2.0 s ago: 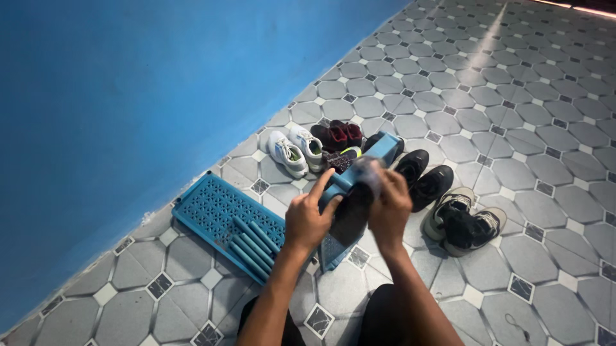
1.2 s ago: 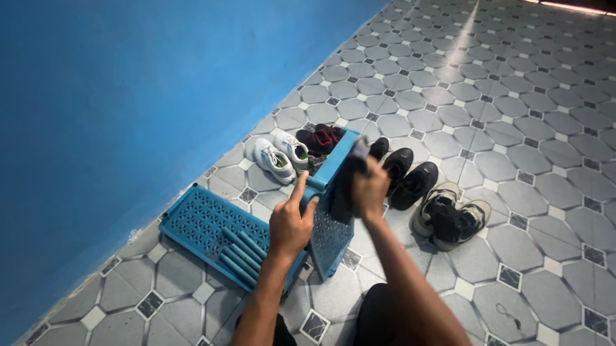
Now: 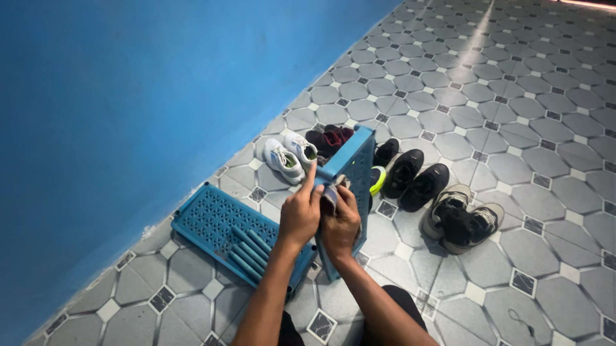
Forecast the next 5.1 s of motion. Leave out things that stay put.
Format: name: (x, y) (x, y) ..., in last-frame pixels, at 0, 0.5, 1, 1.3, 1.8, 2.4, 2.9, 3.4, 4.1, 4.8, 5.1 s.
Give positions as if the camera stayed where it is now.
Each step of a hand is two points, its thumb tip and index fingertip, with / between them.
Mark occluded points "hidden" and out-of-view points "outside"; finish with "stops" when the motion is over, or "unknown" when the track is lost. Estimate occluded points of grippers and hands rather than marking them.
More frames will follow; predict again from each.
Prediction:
blue perforated plastic shelf panel: (350, 197) (343, 200) (342, 200) (349, 199) (357, 202) (346, 202) (341, 201) (345, 200) (351, 199) (354, 199) (360, 206)
grey striped cleaning cloth: (333, 194) (325, 232) (322, 225) (325, 222) (330, 210) (377, 178) (355, 194) (344, 206) (324, 216) (329, 232) (329, 235)
left hand: (320, 188)/(314, 162) (317, 187)/(311, 164) (314, 189)/(308, 164) (320, 191)/(314, 163) (314, 188)/(341, 164) (310, 188)/(332, 163) (306, 188)/(331, 164) (306, 189)/(331, 162) (307, 189)/(329, 164) (353, 202)/(334, 167) (359, 175)/(348, 157)
right hand: (326, 205)/(329, 191) (326, 240)/(322, 225) (316, 231)/(318, 224) (323, 231)/(322, 220) (327, 219)/(327, 203) (386, 168)/(394, 161) (370, 179)/(371, 169) (352, 201)/(353, 192) (315, 219)/(322, 210) (323, 236)/(329, 227) (324, 232)/(329, 223)

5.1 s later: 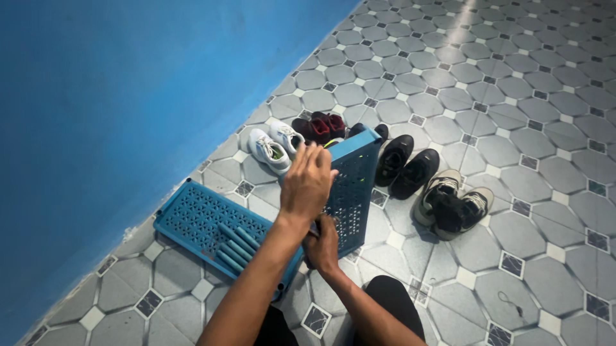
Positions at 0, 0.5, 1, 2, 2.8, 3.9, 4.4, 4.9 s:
blue perforated plastic shelf panel: (343, 200) (337, 199) (320, 194) (334, 182) (320, 188) (321, 195) (307, 190) (317, 186)
grey striped cleaning cloth: (314, 231) (313, 227) (313, 223) (318, 210) (354, 173) (344, 191) (403, 155) (314, 189)
left hand: (339, 169)/(326, 150) (351, 166)/(344, 146) (307, 154)/(294, 137) (276, 212)/(259, 201) (256, 216)/(239, 203) (291, 196)/(297, 180) (287, 205)/(277, 184) (291, 204)/(282, 182)
right hand: (308, 227)/(313, 218) (309, 229)/(313, 220) (312, 229)/(313, 217) (316, 181)/(306, 163) (337, 181)/(336, 155) (319, 209)/(305, 182) (394, 154)/(388, 133) (316, 213)/(300, 187)

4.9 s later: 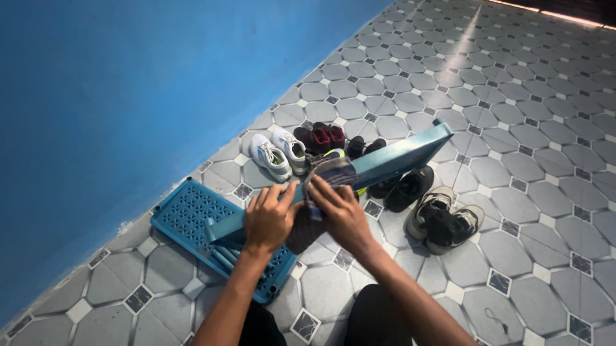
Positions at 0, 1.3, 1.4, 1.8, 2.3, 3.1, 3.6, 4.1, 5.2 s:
blue perforated plastic shelf panel: (329, 187) (331, 190) (332, 190) (349, 193) (358, 197) (355, 191) (350, 187) (347, 185) (341, 186)
grey striped cleaning cloth: (325, 190) (425, 159) (424, 166) (436, 162) (409, 167) (344, 198) (344, 177) (353, 174) (387, 145)
left hand: (302, 203)/(296, 181) (293, 210)/(285, 187) (295, 212)/(286, 190) (295, 221)/(287, 202) (336, 227)/(329, 199) (335, 191)/(323, 153) (318, 186)/(318, 155) (323, 181)/(324, 151) (327, 182)/(319, 151)
right hand: (324, 214)/(312, 187) (433, 143)/(445, 117) (439, 139)/(452, 117) (444, 132)/(449, 105) (407, 148)/(394, 113) (352, 197)/(335, 169) (340, 197)/(327, 164) (343, 198)/(326, 164) (385, 164)/(378, 130)

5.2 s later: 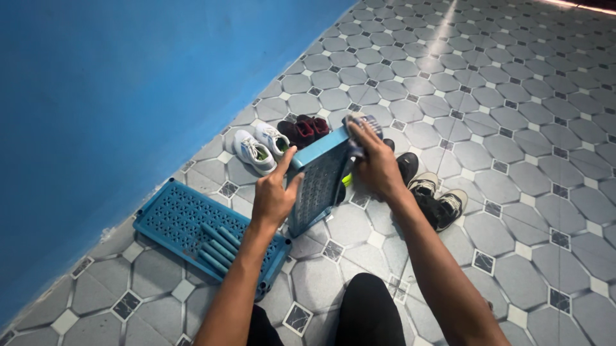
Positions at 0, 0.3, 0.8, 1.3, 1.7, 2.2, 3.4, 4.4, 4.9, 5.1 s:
blue perforated plastic shelf panel: (318, 178) (319, 179) (299, 189) (318, 190) (323, 201) (321, 188) (323, 193) (324, 172) stops
grey striped cleaning cloth: (362, 135) (350, 157) (338, 191) (316, 202) (310, 211) (372, 184) (391, 180) (372, 156) (363, 199) (361, 194)
left hand: (304, 175)/(293, 144) (309, 168)/(294, 149) (302, 173)/(291, 150) (304, 188)/(275, 152) (294, 184)/(283, 175) (263, 188)/(248, 183) (253, 183)/(251, 178) (222, 176)/(228, 184) (221, 183)/(221, 188) (243, 191)/(233, 187)
right hand: (362, 153)/(352, 120) (352, 162)/(344, 127) (345, 172)/(341, 136) (325, 180)/(310, 149) (305, 197)/(293, 166) (371, 170)/(371, 144) (396, 157)/(400, 153) (363, 153)/(359, 138) (388, 160)/(379, 163) (410, 143)/(377, 156)

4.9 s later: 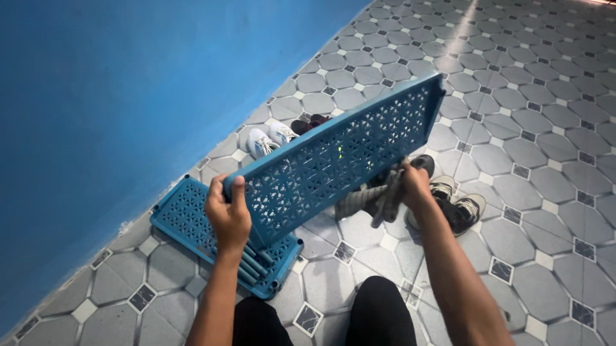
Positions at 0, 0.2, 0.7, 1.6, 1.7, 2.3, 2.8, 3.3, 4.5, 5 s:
blue perforated plastic shelf panel: (337, 163) (340, 164) (333, 159) (331, 175) (330, 175) (309, 196) (319, 211) (319, 217) (319, 210) (323, 208)
grey striped cleaning cloth: (377, 196) (376, 191) (357, 215) (358, 248) (361, 258) (346, 223) (292, 203) (305, 230) (306, 228) (300, 222)
left hand: (239, 177)/(239, 182) (260, 184)/(251, 181) (273, 189)/(239, 160) (259, 194)/(256, 181) (257, 194)/(255, 182) (271, 197)/(263, 183) (274, 196)/(268, 187) (269, 206)/(260, 196) (265, 199)/(252, 183) (286, 221)/(242, 179)
right hand: (404, 158)/(395, 160) (428, 140)/(393, 153) (385, 176)/(376, 179) (376, 203)/(363, 215) (372, 211)/(359, 225) (349, 190)/(342, 200) (284, 204)/(280, 198) (287, 238)/(283, 226) (284, 248)/(271, 239) (295, 210)/(291, 196)

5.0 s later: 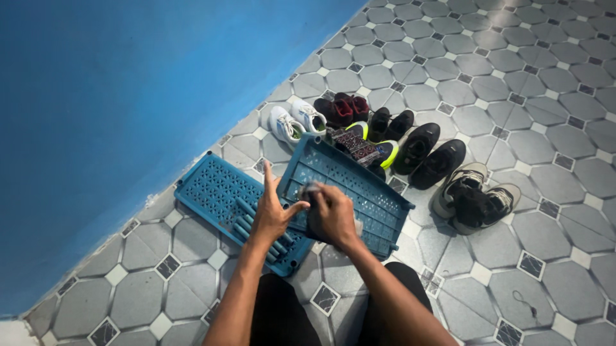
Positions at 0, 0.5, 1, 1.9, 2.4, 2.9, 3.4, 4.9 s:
blue perforated plastic shelf panel: (345, 197) (346, 197) (346, 196) (346, 199) (360, 192) (346, 191) (344, 191) (353, 188)
grey striped cleaning cloth: (320, 210) (317, 209) (309, 208) (368, 202) (467, 182) (449, 198) (425, 198) (353, 198)
left hand: (306, 209)/(263, 164) (313, 218)/(267, 163) (316, 221)/(271, 161) (316, 200)/(291, 162) (327, 174)/(313, 142) (315, 169)/(298, 137) (314, 174)/(296, 140) (343, 188)/(337, 177)
right hand: (315, 197)/(312, 183) (304, 210)/(298, 185) (306, 220)/(294, 190) (364, 173)/(364, 164) (464, 153)/(469, 147) (448, 159)/(468, 148) (451, 164)/(436, 171) (438, 166)/(429, 161)

